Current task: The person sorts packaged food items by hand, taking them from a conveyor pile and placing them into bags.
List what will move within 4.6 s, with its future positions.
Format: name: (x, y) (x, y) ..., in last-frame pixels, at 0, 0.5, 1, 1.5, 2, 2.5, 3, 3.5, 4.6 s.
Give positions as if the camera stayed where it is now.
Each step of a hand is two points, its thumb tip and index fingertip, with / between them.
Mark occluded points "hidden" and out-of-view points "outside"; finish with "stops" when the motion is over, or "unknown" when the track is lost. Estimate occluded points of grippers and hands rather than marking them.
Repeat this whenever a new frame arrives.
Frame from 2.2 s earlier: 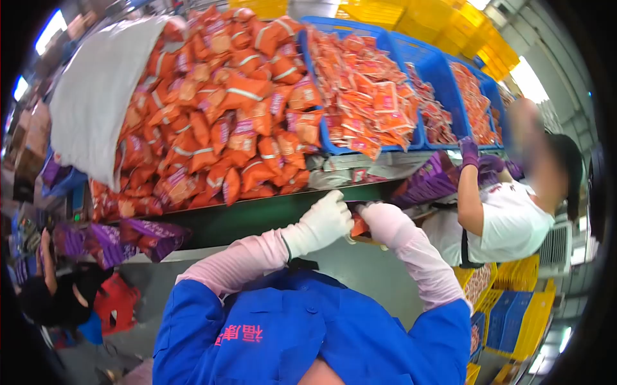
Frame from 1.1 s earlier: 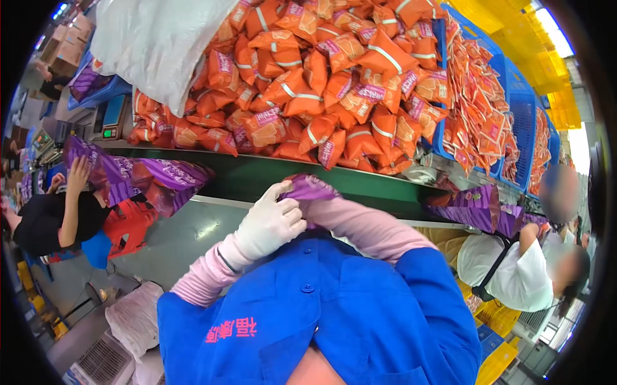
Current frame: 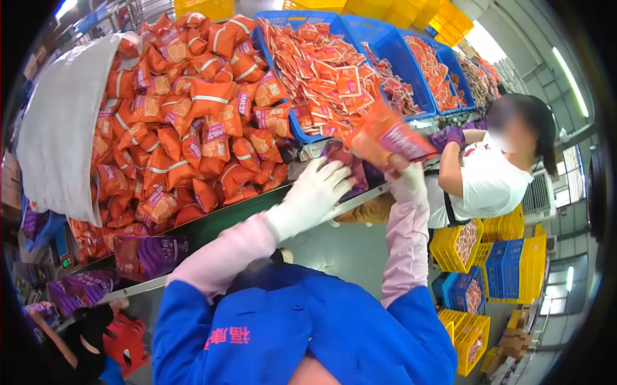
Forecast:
purple snack bag: (347, 168) (283, 210) (231, 230) (157, 248) stops
purple snack bag: hidden (355, 173) (355, 173) (355, 173) (317, 189) (230, 210) (164, 240) (173, 251) (173, 251)
purple snack bag: hidden hidden hidden hidden (398, 160) (398, 160) (398, 160) (360, 169) (223, 238)
orange snack packet: (388, 140) (292, 186) (204, 231) hidden hidden hidden hidden hidden hidden
orange snack packet: hidden hidden (262, 140) (386, 143) (303, 179) (227, 212) hidden hidden hidden
orange snack packet: hidden hidden hidden hidden hidden hidden (263, 123) (417, 165) hidden
left hand: (334, 204)/(352, 179) (282, 243)/(280, 244) (206, 254)/(204, 250) (331, 224)/(349, 203) (320, 224)/(317, 223) (221, 251)/(221, 249) (224, 245)/(220, 239) (377, 185)/(385, 177) (201, 257)/(201, 254)
right hand: (386, 158)/(387, 133) (273, 229)/(274, 227) (259, 146)/(266, 127) (386, 159)/(386, 132) (320, 206)/(320, 200) (249, 151)/(243, 145) (253, 154)/(261, 138) (414, 178)/(420, 167) (212, 146)/(213, 123)

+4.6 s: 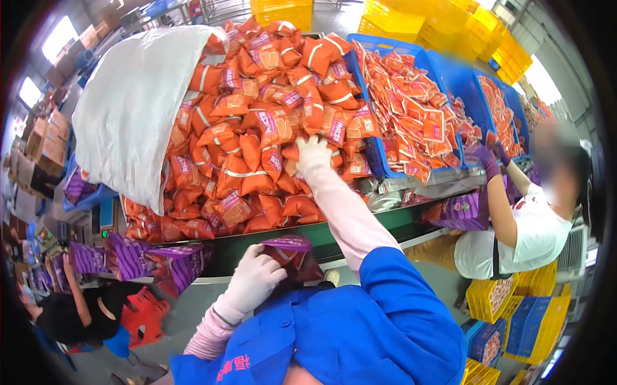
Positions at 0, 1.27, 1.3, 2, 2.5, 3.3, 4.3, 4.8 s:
purple snack bag: (292, 258) (187, 259) (187, 259) (187, 259) hidden hidden hidden hidden
purple snack bag: (458, 212) (437, 237) (433, 238) (280, 262) (262, 265) hidden hidden hidden
purple snack bag: hidden (462, 199) (462, 199) (462, 199) (462, 199) (413, 217) (340, 256) (430, 248)
orange snack packet: (310, 154) hidden hidden (276, 263) hidden hidden hidden hidden
orange snack packet: hidden hidden hidden hidden (339, 143) (447, 225) (314, 256) hidden
left hand: (277, 279)/(278, 277) (422, 258)/(420, 260) (420, 262)/(418, 264) (262, 285)/(264, 286) (327, 262)/(328, 251) (429, 228)/(429, 228) (289, 277)/(292, 276) (356, 240)/(357, 235)
right hand: (298, 164)/(302, 141) (412, 243)/(411, 238) (410, 244)/(409, 239) (337, 202)/(329, 188) (342, 164)/(348, 142) (456, 236)/(452, 219) (330, 190)/(329, 182) (337, 182)/(344, 167)

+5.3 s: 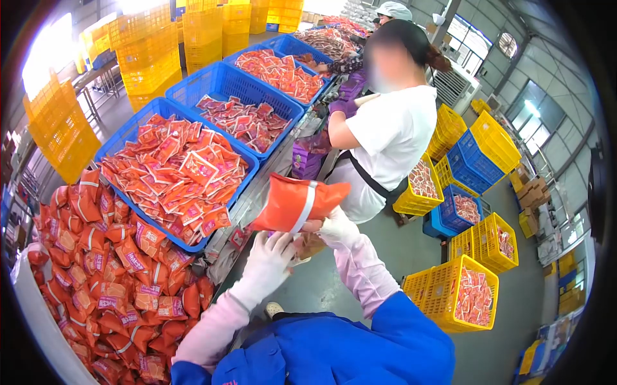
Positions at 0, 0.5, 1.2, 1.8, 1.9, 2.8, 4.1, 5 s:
purple snack bag: (287, 241) (244, 258) outside outside stops
purple snack bag: (310, 157) (310, 157) (310, 157) (310, 157) (310, 157) (238, 289) outside outside
purple snack bag: hidden hidden hidden hidden hidden (231, 253) (228, 260) (193, 347)
orange snack packet: (297, 204) (243, 297) (196, 377) hidden hidden hidden hidden hidden
orange snack packet: hidden hidden hidden (230, 235) (283, 199) hidden hidden hidden
orange snack packet: hidden hidden hidden hidden hidden hidden (278, 227) (207, 338)
left hand: (290, 267)/(295, 243) (258, 297)/(257, 298) outside (243, 323)/(239, 304) (270, 282)/(272, 258) (220, 343)/(219, 343) (272, 274)/(274, 260) (222, 359)/(221, 361)
right hand: (299, 225)/(296, 191) (260, 278)/(258, 273) (150, 251)/(132, 241) (236, 257)/(224, 225) (289, 222)/(284, 185) (225, 332)/(228, 327) (286, 249)/(271, 209) (211, 339)/(203, 329)

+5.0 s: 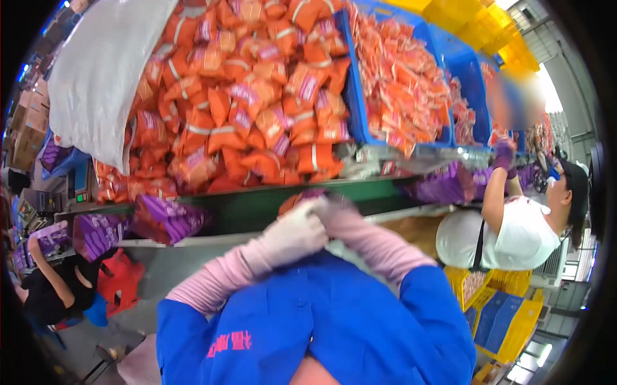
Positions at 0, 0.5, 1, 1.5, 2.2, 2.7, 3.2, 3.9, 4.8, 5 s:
purple snack bag: (313, 204) (262, 208) (176, 217) (176, 217) (176, 217) (176, 217) (176, 217) (176, 217) hidden hidden
purple snack bag: (442, 185) (442, 185) (443, 181) (357, 199) (281, 217) (185, 221) (185, 221) (185, 221) hidden hidden
purple snack bag: hidden hidden hidden (453, 183) (453, 183) (438, 195) (348, 195) (250, 212) (214, 213) (214, 213)
purple snack bag: hidden hidden hidden hidden hidden (435, 189) (435, 189) (435, 189) (400, 185) (390, 195)
orange snack packet: (348, 214) (260, 214) hidden hidden hidden hidden hidden hidden hidden hidden
orange snack packet: (316, 159) (302, 163) (476, 186) hidden hidden hidden hidden hidden hidden hidden
orange snack packet: hidden hidden hidden (332, 165) (311, 166) (453, 195) (393, 200) (261, 209) hidden hidden
orange snack packet: hidden hidden hidden hidden hidden hidden hidden hidden (430, 209) (400, 215)
left hand: (313, 238)/(311, 239) (248, 241)/(251, 234) (414, 219)/(436, 199) (362, 232)/(360, 231) (276, 232)/(280, 225) (418, 204)/(422, 201) (354, 224)/(351, 224) (244, 241)/(243, 240) (403, 212)/(406, 209) (390, 219)/(387, 218)
right hand: (308, 210)/(309, 195) (299, 172)/(295, 146) (470, 206)/(479, 174) (363, 210)/(361, 206) (317, 176)/(313, 164) (451, 211)/(461, 194) (342, 210)/(342, 208) (240, 163)/(242, 157) (428, 231)/(435, 197) (406, 221)/(401, 205)

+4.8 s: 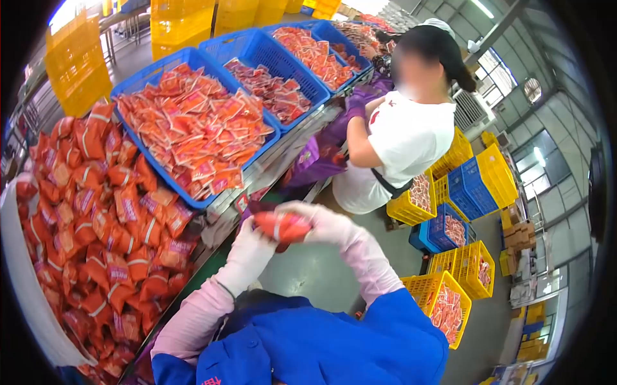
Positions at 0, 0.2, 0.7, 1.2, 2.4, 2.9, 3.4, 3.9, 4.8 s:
purple snack bag: (258, 214) (258, 230) (227, 260) (201, 304) (152, 363) stops
purple snack bag: (313, 162) (313, 162) (313, 162) (313, 162) (233, 254) (192, 321) (168, 328) (154, 345) (154, 345)
purple snack bag: hidden hidden hidden hidden (298, 182) (298, 182) (298, 182) (264, 224) (174, 338)
orange snack packet: (282, 226) (271, 247) (224, 282) (175, 316) hidden hidden hidden hidden hidden
orange snack packet: hidden hidden hidden hidden hidden hidden (161, 266) (271, 239) (173, 339)
left hand: (269, 244)/(270, 238) (263, 261)/(260, 261) (235, 295)/(232, 298) (184, 342)/(184, 338) (243, 280)/(241, 280) (206, 338)/(205, 340) (205, 327)/(203, 317) (254, 253)/(252, 254) (187, 363)/(185, 362)
right hand: (297, 246)/(279, 212) (280, 248)/(265, 238) (228, 277)/(226, 272) (166, 296)/(162, 289) (268, 259)/(258, 249) (190, 312)/(184, 314) (169, 275)/(158, 257) (280, 234)/(265, 225) (163, 225)/(147, 205)

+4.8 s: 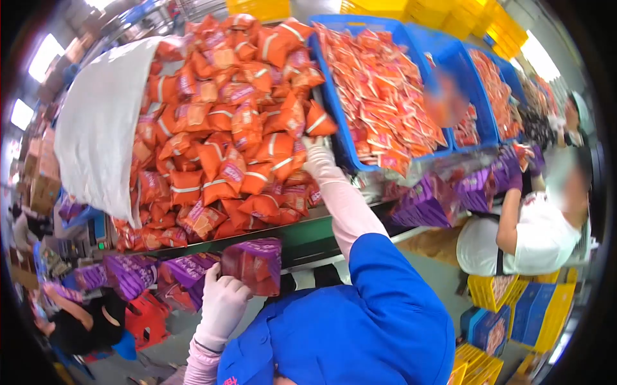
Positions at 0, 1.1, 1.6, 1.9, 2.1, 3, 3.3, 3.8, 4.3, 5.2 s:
purple snack bag: (253, 266) hidden (176, 254) (176, 254) (176, 254) hidden hidden hidden hidden hidden
purple snack bag: (422, 204) (382, 233) (296, 245) (243, 257) (222, 267) (129, 275) stops
purple snack bag: hidden (352, 238) (352, 238) (352, 238) (352, 238) (352, 238) (352, 238) (352, 238) (312, 240) (231, 269)
orange snack packet: hidden hidden hidden hidden hidden hidden hidden (298, 158) (291, 259) (216, 274)
left hand: (246, 296)/(245, 294) (373, 259)/(370, 258) (292, 279)/(290, 281) (240, 285)/(240, 285) (221, 284)/(214, 279) (254, 107)/(248, 94) (279, 158)/(275, 135) (307, 280)/(328, 257) (272, 269)/(272, 267) (205, 293)/(205, 290)
right hand: (307, 160)/(303, 133) (376, 255)/(373, 248) (286, 285)/(287, 278) (238, 214)/(233, 207) (237, 160)/(224, 133) (294, 133)/(303, 107) (293, 151)/(298, 125) (308, 153)/(307, 142) (322, 259)/(315, 247) (243, 176)/(219, 171)

